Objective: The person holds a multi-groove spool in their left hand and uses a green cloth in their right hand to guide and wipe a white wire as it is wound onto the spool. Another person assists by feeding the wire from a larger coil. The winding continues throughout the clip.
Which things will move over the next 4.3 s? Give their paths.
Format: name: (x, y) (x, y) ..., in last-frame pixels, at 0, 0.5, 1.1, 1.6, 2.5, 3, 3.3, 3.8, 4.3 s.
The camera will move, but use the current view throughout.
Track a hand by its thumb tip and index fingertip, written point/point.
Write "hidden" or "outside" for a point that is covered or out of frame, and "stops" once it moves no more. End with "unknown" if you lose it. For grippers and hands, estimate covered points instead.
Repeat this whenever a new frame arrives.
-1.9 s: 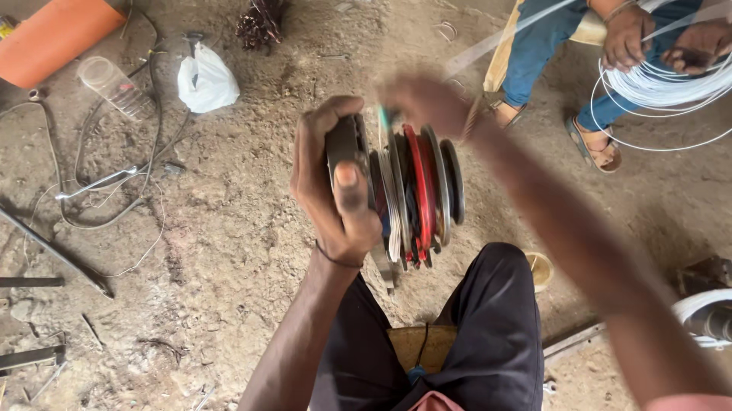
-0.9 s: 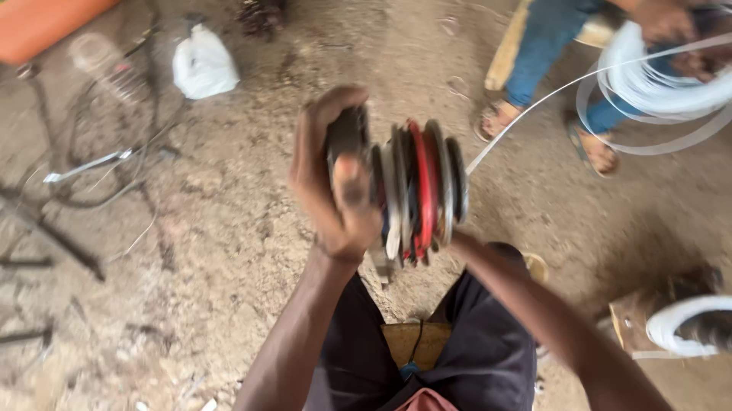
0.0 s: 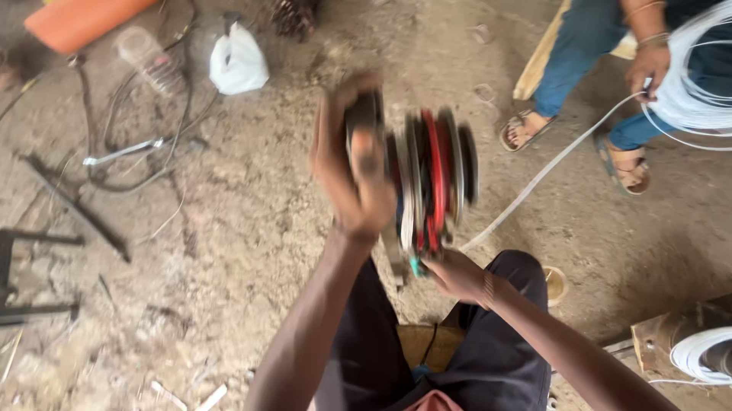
multi-groove spool on metal bar: (427, 177) (460, 191) (433, 153) (435, 173) (434, 151) (458, 196) (443, 148) (472, 186) (438, 131)
green cloth: (416, 267) (438, 70) (450, 320) (415, 262) (431, 292) (426, 129) (417, 253) (441, 103) (459, 297)
white wire: (520, 200) (425, 113) (593, 218) (566, 202) (565, 207) (569, 83) (537, 171) (590, 107) (611, 188)
left hand: (361, 149)/(371, 84) (396, 171)/(406, 103) (376, 120)/(378, 67) (368, 148)/(381, 86) (378, 118)/(387, 59) (398, 172)/(412, 100) (388, 112)/(397, 56) (423, 156)/(431, 88) (374, 96)/(383, 45)
right hand: (433, 271)/(418, 255) (467, 93)/(439, 62) (478, 282)/(476, 273) (425, 259)/(420, 255) (449, 293)/(438, 287) (443, 116)/(425, 110) (432, 261)/(427, 259) (451, 97)/(436, 96) (496, 287)/(488, 283)

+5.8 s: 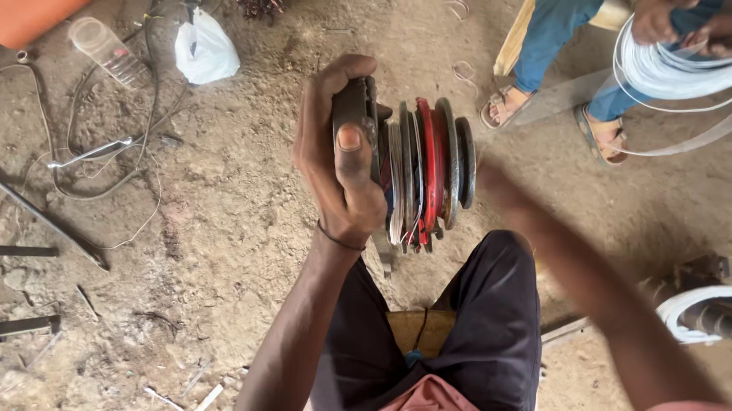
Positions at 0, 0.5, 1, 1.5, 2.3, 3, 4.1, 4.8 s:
multi-groove spool on metal bar: (421, 166) (435, 116) (399, 170) (433, 161) (429, 120) (393, 102) (419, 143) (405, 124)
green cloth: hidden (423, 246) hidden hidden (452, 227) (432, 274) (405, 84) (444, 240)
white wire: (549, 103) (554, 178) (509, 177) (530, 188) (706, 171) (618, 227) (403, 160) (394, 159)
left hand: (344, 139)/(364, 69) (404, 45)/(373, 15) (355, 110)/(334, 81) (393, 90)/(380, 48) (387, 50)/(367, 27) (344, 30)/outside (365, 83)/(349, 43) (359, 66)/(335, 26)
right hand: (427, 143)/(411, 135) (445, 255)/(433, 244) (390, 207)/(395, 199) (405, 169)/(397, 164) (495, 201)/(480, 177) (462, 278)/(435, 256) (439, 70)/(426, 52) (495, 213)/(482, 205)

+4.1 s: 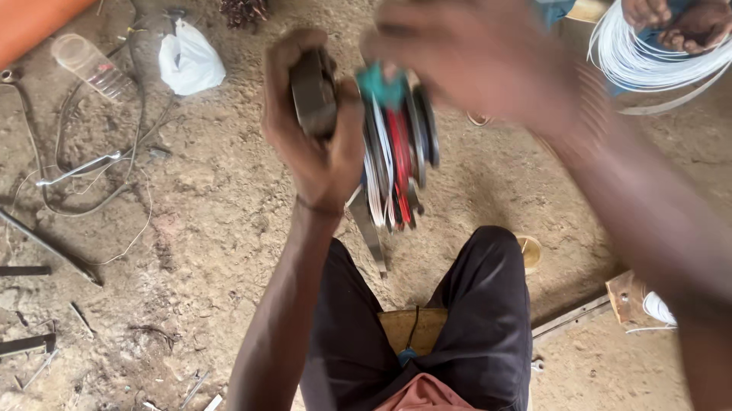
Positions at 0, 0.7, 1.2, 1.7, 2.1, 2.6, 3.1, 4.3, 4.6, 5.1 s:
multi-groove spool on metal bar: (397, 143) (382, 124) (389, 155) (387, 133) (460, 146) (380, 106) (391, 166) (393, 165) (389, 147) (380, 68)
green cloth: (381, 86) (428, 237) (400, 243) (420, 239) (420, 270) (421, 323) hidden hidden hidden (437, 359)
white wire: (383, 160) (375, 159) (562, 177) (572, 208) (492, 204) (566, 223) (545, 206) (522, 189) (525, 181) (570, 233)
left hand: (340, 86)/(322, 48) (334, 70)/(307, 32) (336, 96)/(323, 66) (357, 80)/(304, 33) (456, 110)/(407, 55) (330, 35)/outside (345, 114)/(326, 62) (355, 112)/(337, 62) (343, 91)/(329, 44) (337, 3)/outside
right hand: (413, 71)/(398, 53) (476, 208)/(463, 200) (413, 249)/(405, 243) (429, 250)/(419, 233) (410, 196)/(410, 187) (440, 325)/(428, 310) (398, 224)/(401, 221) (379, 229)/(382, 211) (387, 255)/(387, 239) (450, 361)/(445, 339)

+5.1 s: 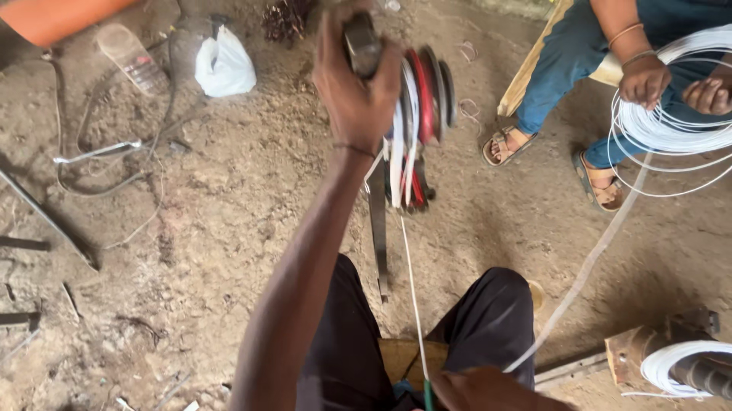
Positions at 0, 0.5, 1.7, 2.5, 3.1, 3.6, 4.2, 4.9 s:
multi-groove spool on metal bar: (416, 100) (443, 163) (399, 111) (405, 148) (417, 190) (413, 176) (411, 148) (412, 152)
green cloth: (429, 396) (442, 54) (414, 294) (402, 280) (409, 224) (420, 140) (436, 300) (413, 306)
white wire: (578, 285) (437, 109) (571, 232) (517, 198) (549, 176) (398, 201) (640, 300) (568, 234)
left hand: (386, 37)/(363, 6) (411, 106)/(396, 63) (363, 47)/(340, 17) (361, 88)/(347, 54) (378, 131)/(368, 88) (372, 108)/(359, 73) (372, 85)/(353, 46) (369, 96)/(353, 53)
right hand: (442, 401)/(438, 377) (440, 83)/(440, 73) (431, 299)/(421, 293) (420, 287)/(405, 271) (408, 212)/(404, 211) (459, 133)/(447, 126) (466, 279)/(456, 281) (445, 316)/(420, 290)

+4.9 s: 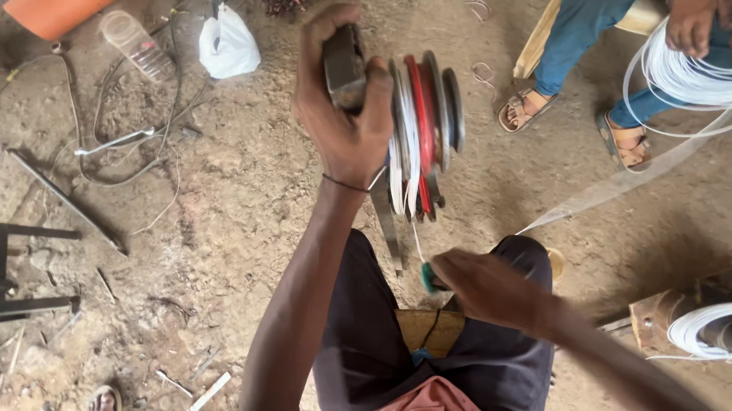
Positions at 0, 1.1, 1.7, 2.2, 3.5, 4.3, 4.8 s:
multi-groove spool on metal bar: (420, 118) (437, 157) (425, 153) (433, 121) (475, 110) (457, 71) (440, 127)
green cloth: (429, 277) (424, 65) (437, 134) (434, 266) (439, 219) (487, 230) outside
white wire: (589, 198) (699, 212) (414, 184) (560, 185) (474, 147) (464, 205) (452, 13)
left hand: (372, 61)/(352, 14) (396, 98)/(379, 55) (386, 69)/(368, 27) (392, 54)/(360, 12) (468, 70)/(436, 28) (447, 23)/outside (406, 64)/(387, 23)
right hand: (461, 286)/(436, 261) (440, 91)/(417, 71) (481, 123)/(462, 113) (454, 272)/(442, 256) (436, 212)/(424, 204) (478, 212)/(462, 197) outside

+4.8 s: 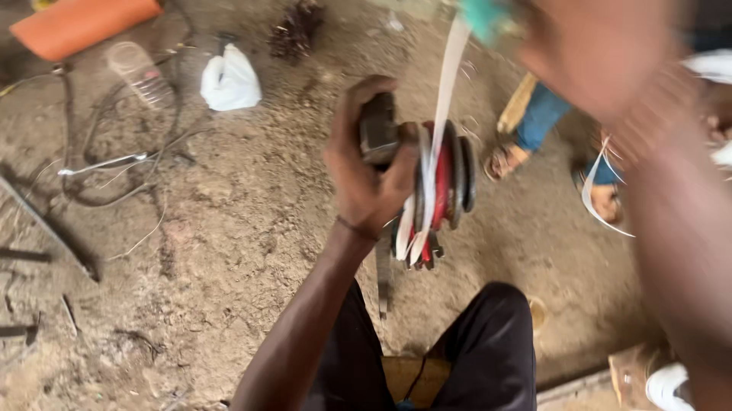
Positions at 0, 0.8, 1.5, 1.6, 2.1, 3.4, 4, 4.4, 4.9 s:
multi-groove spool on metal bar: (435, 180) (417, 165) (413, 162) (417, 164) (411, 189) (448, 178) (433, 204) (414, 185) (443, 200)
green cloth: (483, 17) (444, 255) (435, 305) (445, 287) hidden (436, 328) (410, 292) (397, 275) (449, 110)
white wire: (448, 80) (408, 186) (579, 230) (609, 225) (511, 199) (555, 228) (561, 236) (565, 258) (433, 157)
left hand: (406, 122)/(390, 85) (381, 112)/(363, 77) (375, 107)/(356, 68) (380, 112)/(363, 76) (366, 132)/(355, 92) (422, 125)/(400, 83) (402, 150)/(390, 104) (386, 133)/(371, 83) (410, 138)/(395, 102)
right hand: (531, 70)/(504, 34) (482, 217)/(458, 207) (458, 296)/(439, 284) (477, 265)/(461, 257) (405, 255)/(398, 242) (469, 327)/(446, 309) (413, 233)/(405, 225) (406, 289)/(396, 269) (481, 111)/(460, 108)

